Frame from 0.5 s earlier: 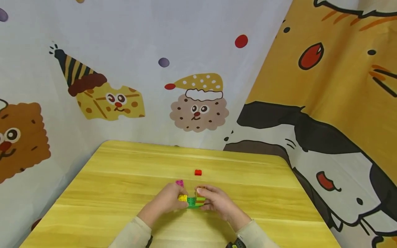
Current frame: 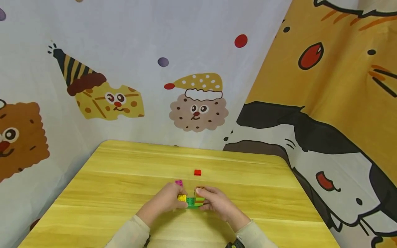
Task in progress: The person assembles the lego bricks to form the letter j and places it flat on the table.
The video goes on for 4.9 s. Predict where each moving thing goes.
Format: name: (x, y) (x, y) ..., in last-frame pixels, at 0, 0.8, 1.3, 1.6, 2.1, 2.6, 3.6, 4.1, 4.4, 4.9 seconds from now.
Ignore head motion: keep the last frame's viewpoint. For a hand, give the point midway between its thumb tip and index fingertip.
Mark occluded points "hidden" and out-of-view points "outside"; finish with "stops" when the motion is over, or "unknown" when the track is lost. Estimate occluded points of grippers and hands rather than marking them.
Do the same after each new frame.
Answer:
pink lego brick: (179, 183) (179, 183) (179, 183) (179, 182) (198, 184) (204, 183) (202, 187) stops
right hand: (198, 191) (204, 184) (192, 181) (185, 184) (200, 188) (204, 183) (201, 188) stops

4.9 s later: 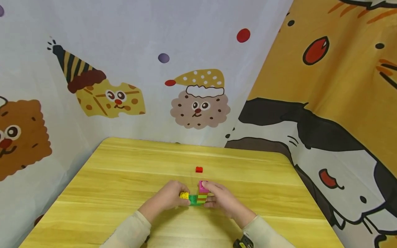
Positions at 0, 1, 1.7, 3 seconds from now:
pink lego brick: (203, 187) (204, 186) (204, 178) (200, 176)
right hand: (202, 185) (204, 185) (205, 178) (202, 177)

